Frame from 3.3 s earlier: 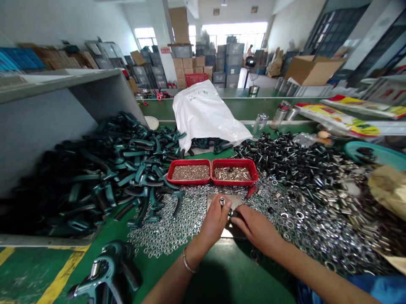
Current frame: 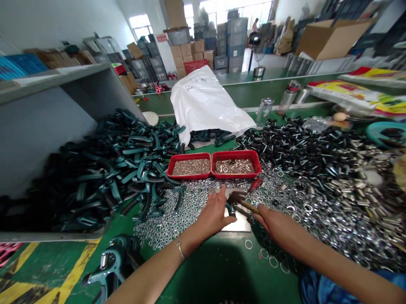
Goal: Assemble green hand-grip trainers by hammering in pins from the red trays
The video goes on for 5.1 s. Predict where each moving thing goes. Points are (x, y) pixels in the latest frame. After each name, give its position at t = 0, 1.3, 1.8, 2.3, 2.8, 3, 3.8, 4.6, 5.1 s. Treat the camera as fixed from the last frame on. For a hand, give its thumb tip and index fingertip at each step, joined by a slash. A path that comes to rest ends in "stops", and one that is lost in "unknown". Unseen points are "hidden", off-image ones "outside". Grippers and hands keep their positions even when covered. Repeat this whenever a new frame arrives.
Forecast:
wooden-handled claw hammer: (252, 209) (288, 220) stops
green grip handle with spring: (229, 209) hidden (247, 206) (247, 215) (244, 214) (245, 214) (245, 232) (229, 217) (229, 217)
green hooked grip handle: hidden (213, 138) (223, 195) (226, 211) (224, 210) (226, 211) (234, 213) (219, 206) (219, 206)
left hand: (235, 220)/(227, 186) (220, 134)/(217, 136) (229, 192)/(228, 182) (231, 182)/(232, 189) (234, 180)/(236, 189) (235, 182)/(237, 192) (237, 204)/(234, 204) (229, 170)/(226, 170) (225, 167)/(224, 167)

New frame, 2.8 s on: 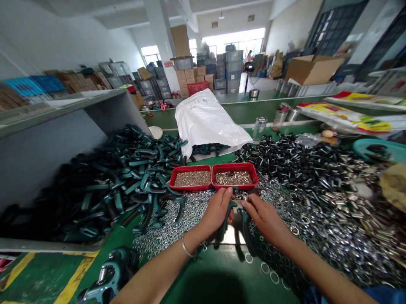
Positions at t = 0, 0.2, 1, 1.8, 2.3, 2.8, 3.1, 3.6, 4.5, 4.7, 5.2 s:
wooden-handled claw hammer: (287, 231) (287, 231) (287, 231) (287, 231) (287, 231) (287, 231) (287, 231) (280, 222) (267, 208) (264, 216) (273, 236)
green grip handle with spring: (244, 225) (244, 225) (245, 243) (229, 229) (229, 229) (229, 229) (229, 229) (228, 229) (235, 224) stops
green hooked grip handle: (224, 220) (226, 222) (234, 223) (219, 217) (219, 217) (219, 217) (222, 210) (230, 209) stops
left hand: (232, 190)/(235, 200) (234, 192)/(236, 202) (236, 213)/(233, 214) (229, 182)/(226, 182) (224, 179)/(223, 179) (223, 174)/(223, 175) (225, 211)/(223, 213) (228, 212)/(227, 212) (229, 226)/(234, 215) (230, 227)/(232, 212) (230, 226)/(227, 202)
right hand: (243, 201)/(246, 208) (243, 201)/(247, 207) (240, 217)/(236, 220) (240, 174)/(243, 176) (236, 174)/(237, 174) (236, 174)/(237, 174) (235, 179)/(232, 180) (234, 200)/(238, 205) (266, 215)/(270, 218) (267, 224)/(271, 227) (273, 244)/(275, 247)

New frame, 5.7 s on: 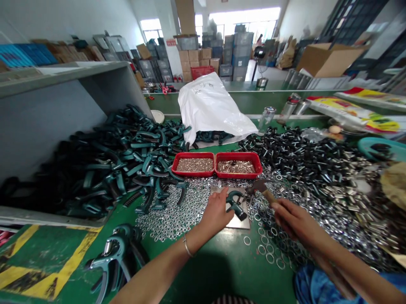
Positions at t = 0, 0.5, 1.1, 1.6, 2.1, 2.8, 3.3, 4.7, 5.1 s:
wooden-handled claw hammer: (273, 201) (301, 207) stops
red-handled screwdriver: (257, 184) (256, 183) (256, 175) (243, 186) (238, 188) (242, 184) (234, 181) hidden hidden
green grip handle with spring: (237, 210) (224, 207) stops
green hooked grip handle: (231, 196) (238, 205) (238, 207) (238, 208) (238, 211) (238, 209) (239, 211) (236, 206) (236, 206)
left hand: (234, 210)/(230, 188) (227, 207)/(225, 195) (230, 209)/(227, 197) (230, 209)/(225, 197) (230, 209)/(226, 197) (231, 210)/(226, 198) (231, 210)/(226, 197) (188, 161)/(190, 163) (189, 161)/(190, 161)
right hand: (275, 204)/(275, 214) (253, 186)/(261, 190) (260, 176)/(255, 175) (238, 183)/(241, 184) (232, 190)/(237, 189) (238, 184)/(241, 185) (227, 187)/(232, 185) (204, 163)/(205, 164) (207, 160)/(207, 161)

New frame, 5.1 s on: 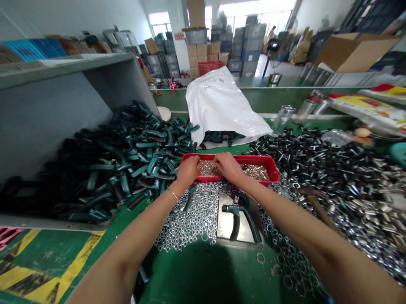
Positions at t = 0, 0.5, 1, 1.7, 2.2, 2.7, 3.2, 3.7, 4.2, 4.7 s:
wooden-handled claw hammer: (326, 220) (326, 220) (326, 220) (326, 220) (326, 220) (357, 244) (362, 226) (272, 233) (291, 223) (325, 224)
green grip handle with spring: (235, 218) (235, 218) (236, 219) (235, 222) (232, 230) (237, 221) (236, 218) (236, 218) (236, 218) (241, 220)
green hooked grip handle: (249, 218) (251, 223) (250, 225) (251, 227) (252, 228) (254, 225) (252, 224) (252, 224) (252, 224) (256, 225)
left hand: (198, 163)/(198, 163) (214, 192)/(215, 192) (237, 207)/(236, 208) (242, 207)/(239, 207) (243, 212)/(243, 210) (241, 208)/(243, 207) (201, 165)/(201, 167) (197, 161)/(199, 163) (202, 160)/(204, 161) (247, 195)/(248, 199)
right hand: (217, 164)/(217, 165) (247, 210)/(244, 211) (245, 211)/(244, 212) (247, 212)/(247, 215) (256, 223)/(244, 214) (311, 216)/(304, 207) (337, 227)/(339, 226) (275, 231)/(279, 246) (278, 224)/(281, 240) (288, 223)/(282, 234)

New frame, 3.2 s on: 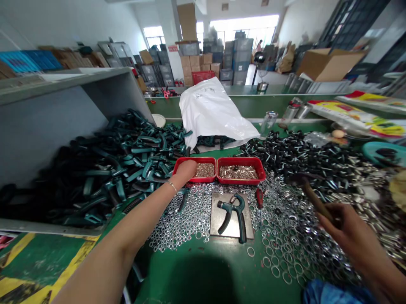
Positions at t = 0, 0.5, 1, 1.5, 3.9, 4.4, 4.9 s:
wooden-handled claw hammer: (322, 209) (250, 217) (263, 210) (275, 211) hidden (269, 220) (269, 220)
green grip handle with spring: (227, 215) (227, 215) (227, 215) (231, 216) (77, 296) hidden hidden
green hooked grip handle: (241, 218) (241, 218) (241, 218) (244, 220) (121, 265) (111, 270) (111, 270)
left hand: (194, 168)/(195, 170) (190, 164)/(193, 166) (195, 163)/(197, 164) (236, 193)/(237, 197) (96, 281)/(90, 287) (150, 278)/(147, 256) (132, 245)/(144, 232)
right hand: (312, 216)/(315, 216) (258, 223)/(263, 236) (263, 217)/(267, 232) (272, 215)/(267, 227) unknown

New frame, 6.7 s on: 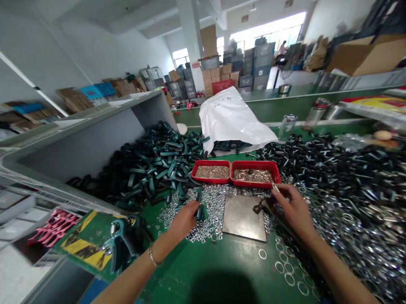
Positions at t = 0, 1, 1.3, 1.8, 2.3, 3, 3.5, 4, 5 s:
green grip handle: (199, 209) (243, 206) (246, 197) (243, 192) (245, 189) (243, 205) (238, 201) (237, 198) (241, 195)
small metal spring: (275, 187) (258, 206) (264, 196) (256, 189) (262, 187) (254, 187) (237, 184) (238, 185) (236, 182)
left hand: (195, 214)/(205, 212) (257, 202)/(256, 203) (262, 196)/(261, 193) (253, 196)/(252, 188) (245, 193)/(247, 182) (249, 187)/(251, 190) (245, 184)/(246, 189) (244, 186)/(248, 190) (242, 182)/(244, 185)
right hand: (274, 191)/(274, 187) (264, 205)/(263, 208) (269, 193)/(269, 197) (258, 185)/(261, 188) (262, 185)/(266, 185) (257, 189)/(257, 189) (265, 254)/(263, 259) (259, 220)/(259, 221) (265, 203)/(258, 195)

